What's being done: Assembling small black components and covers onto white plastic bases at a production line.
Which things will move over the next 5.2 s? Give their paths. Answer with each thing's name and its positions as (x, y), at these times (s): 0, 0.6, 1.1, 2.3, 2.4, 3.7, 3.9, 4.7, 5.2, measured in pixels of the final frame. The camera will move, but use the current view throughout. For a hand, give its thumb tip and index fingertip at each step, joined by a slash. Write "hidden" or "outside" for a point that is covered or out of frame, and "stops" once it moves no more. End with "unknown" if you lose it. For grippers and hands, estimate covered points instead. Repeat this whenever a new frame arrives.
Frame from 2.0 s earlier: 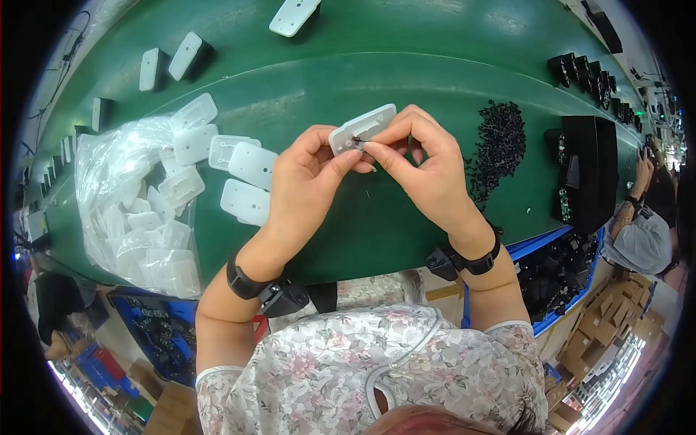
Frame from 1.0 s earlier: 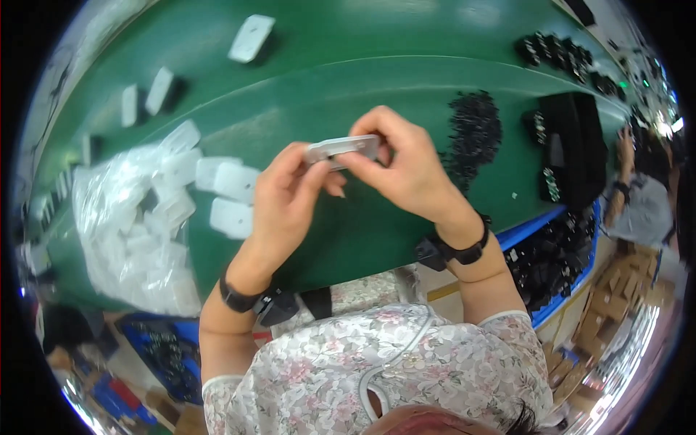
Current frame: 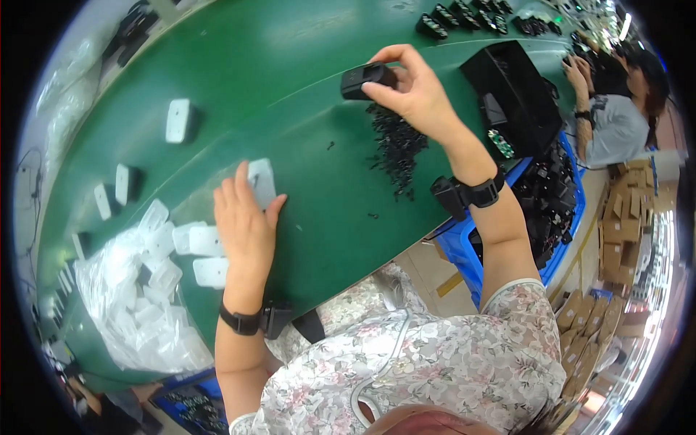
white plastic cover: (261, 182) (274, 193) (276, 204) (273, 162) (273, 160) (195, 106) stops
black housing with circuit board: (368, 82) (277, 175) (267, 196) (263, 159) (263, 156) hidden hidden hidden hidden
white plastic cover: (209, 272) (209, 272) (209, 272) (209, 272) (209, 272) (209, 272) (217, 265) (219, 243) (240, 141)
left hand: (277, 197)/(242, 162) (247, 200)/(255, 160) (244, 216)/(266, 177) (268, 165)/(259, 144) (271, 164)/(262, 145) (181, 185)/(172, 182) (232, 272)/(208, 254) (217, 246)/(209, 239) (249, 145)/(240, 136)
right hand: (367, 89)/(374, 64) (310, 173)/(289, 151) (301, 189)/(279, 171) (274, 162)/(263, 138) (274, 162)/(266, 138) (378, 149)/(377, 139) (379, 120)/(383, 117) (329, 103)/(324, 96) (267, 105)/(264, 103)

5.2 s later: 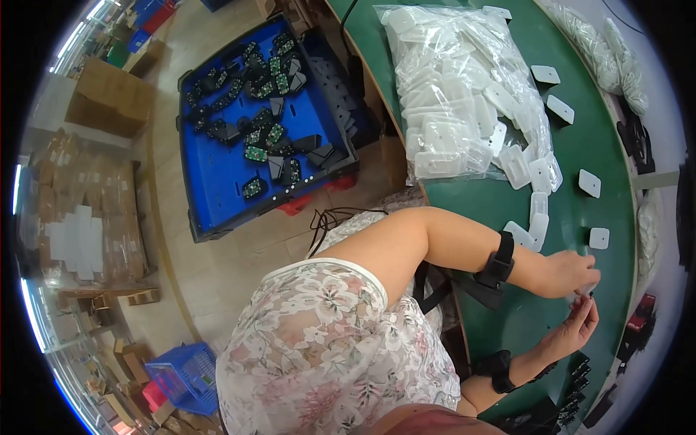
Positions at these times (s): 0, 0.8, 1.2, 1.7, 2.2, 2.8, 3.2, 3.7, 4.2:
white plastic cover: (583, 291) (548, 309) (570, 295) (574, 298) (572, 302) (548, 285) (545, 290) (553, 299) hidden
black housing with circuit board: (587, 364) (587, 364) (587, 364) (587, 364) (587, 364) (587, 364) (585, 345) (565, 339) (558, 300)
small black plastic pin: hidden (567, 302) (563, 294) (560, 294) (561, 297) (541, 270) (539, 279) (546, 295) hidden
left hand: (574, 287)/(580, 283) (557, 301)/(560, 295) (557, 287)/(558, 285) (559, 293)/(560, 291) (561, 292)/(558, 291) (550, 258)/(550, 258) (535, 282)/(556, 259) (536, 277)/(562, 280) (540, 267)/(556, 281)
right hand: (587, 303)/(587, 297) (566, 307)/(567, 305) (561, 303)/(563, 307) (558, 301)/(559, 304) (563, 306)/(572, 309) (576, 310)/(584, 314) (587, 333)/(591, 339) (561, 337)/(572, 337) (543, 302)/(559, 298)

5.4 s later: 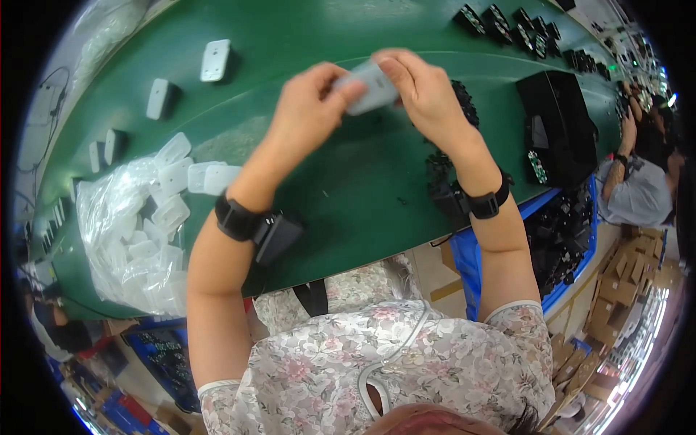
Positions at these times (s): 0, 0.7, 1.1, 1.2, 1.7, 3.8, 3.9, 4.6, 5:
white plastic cover: (368, 89) (289, 31) (269, 39) stops
white plastic cover: (228, 217) (228, 217) (228, 217) (228, 217) hidden (289, 131) (292, 132) (299, 132) (306, 139)
left hand: (356, 79)/(346, 80) (285, 30)/(267, 49) (196, 113)/(188, 121) (219, 171)/(200, 165) (233, 188)/(232, 177) (280, 143)/(281, 133) (282, 143)/(284, 133) (293, 147)/(293, 145) (295, 147)/(298, 145)
right hand: (388, 61)/(386, 56) (439, 108)/(445, 103) (457, 94)/(460, 93) (459, 94)/(462, 93) (332, 123)/(327, 108) (297, 143)/(304, 140) (299, 142)/(308, 138) (308, 143)/(314, 136) (308, 146)/(316, 133)

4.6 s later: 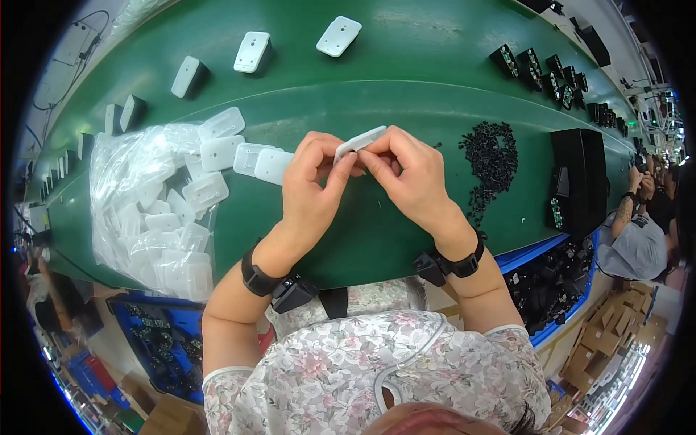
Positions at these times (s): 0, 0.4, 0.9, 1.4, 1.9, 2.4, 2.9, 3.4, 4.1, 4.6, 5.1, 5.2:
white plastic cover: (360, 141) (365, 151) (362, 152) (354, 149) (353, 143) (415, 180) (421, 176) (392, 141) (350, 143) (356, 153) (358, 151) (367, 149)
black housing with circuit board: (503, 61) (503, 61) (503, 61) (503, 61) (503, 61) (503, 61) (503, 61) (503, 61) (440, 34) (428, 69) (414, 112) (420, 110)
small black plastic pin: (353, 151) (355, 152) (357, 153) hidden hidden hidden hidden (395, 138) (358, 136) (361, 150) (362, 151) (370, 149)
left hand: (350, 156)/(350, 153) (353, 156)/(355, 155) (350, 152)/(354, 152) (345, 152)/(347, 155) (347, 149)/(350, 146) (406, 176)/(399, 176) (403, 167)/(410, 162) (374, 119)/(378, 118) (358, 169)/(356, 117) (341, 165)/(355, 131) (338, 161)/(356, 130) (346, 160)/(363, 129)
right hand: (365, 155)/(373, 149) (365, 158)/(376, 146) (367, 153)/(374, 148) (358, 159)/(367, 148) (359, 159)/(369, 145) (407, 194)/(416, 180) (424, 193)/(433, 174) (409, 155)/(421, 137) (426, 36)/(440, 31) (415, 69)/(429, 56) (414, 118)/(420, 99) (430, 123)/(431, 102)

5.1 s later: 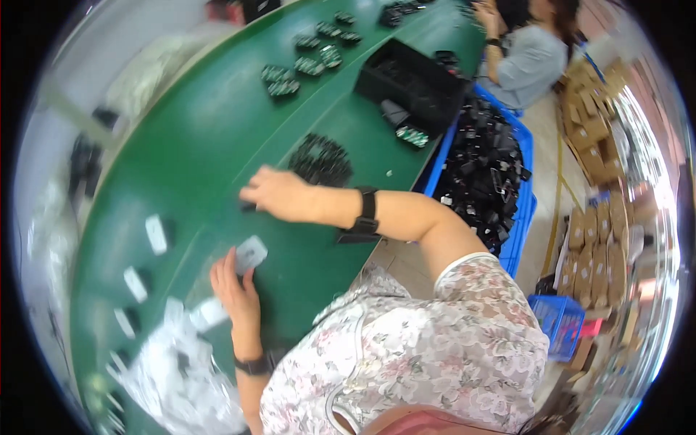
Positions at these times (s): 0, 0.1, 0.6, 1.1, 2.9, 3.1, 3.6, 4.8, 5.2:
white plastic cover: (249, 254) (253, 247) (262, 243) (244, 251) (244, 251) (244, 251) (242, 265) (240, 228) (184, 189)
black housing with circuit board: (251, 200) (255, 194) (276, 188) (265, 225) (270, 254) (276, 193) (258, 241) (242, 212) hidden
small black plastic pin: (249, 253) (254, 246) (264, 241) hidden hidden (259, 244) hidden hidden hidden
left hand: (246, 271)/(233, 248) (251, 264)/(237, 242) (262, 258)/(246, 236) (249, 249)/(239, 223) (241, 264)/(262, 238) (253, 256)/(247, 245) (238, 275)/(235, 245) (243, 233)/(236, 222) (182, 193)/(186, 195)
right hand: (255, 203)/(246, 190) (266, 195)/(254, 183) (284, 182)/(261, 179) (267, 210)/(252, 211) (279, 249)/(242, 244) (276, 207)/(259, 194) (273, 240)/(253, 231) (251, 225)/(238, 204) (309, 139)/(305, 123)

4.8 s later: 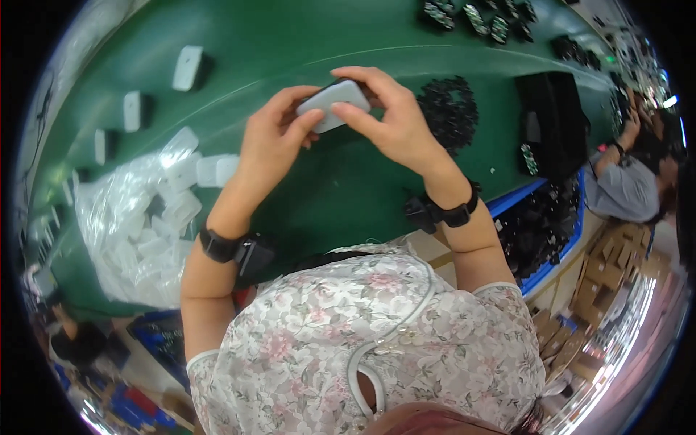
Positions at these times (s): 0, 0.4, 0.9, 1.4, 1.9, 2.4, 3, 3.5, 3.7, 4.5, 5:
white plastic cover: (334, 107) (281, 16) (257, 28) stops
white plastic cover: (228, 170) (228, 170) (228, 170) (246, 171) (272, 135) (328, 145) (349, 142) (342, 162) (333, 138) (333, 135) (338, 147)
small black plastic pin: hidden hidden hidden hidden hidden hidden (349, 127) (340, 135) (338, 134) (333, 139) (329, 149)
left hand: (318, 110)/(316, 93) (268, 22)/(267, 28) (245, 26)/(235, 33) (249, 184)/(248, 151) (259, 145)/(265, 122) (307, 143)/(322, 119) (339, 132)/(350, 118) (332, 145)/(334, 135) (329, 140)/(331, 127) (328, 143)/(328, 141) (320, 152)/(327, 146)
right hand: (338, 110)/(337, 75) (449, 75)/(457, 58) (457, 86)/(463, 82) (470, 82)/(474, 81) (460, 83)/(458, 76) (461, 84)/(466, 86) (359, 126)/(361, 125) (357, 132)/(358, 126) (357, 138)/(362, 135) (354, 135)/(362, 124) (341, 151)/(353, 134)

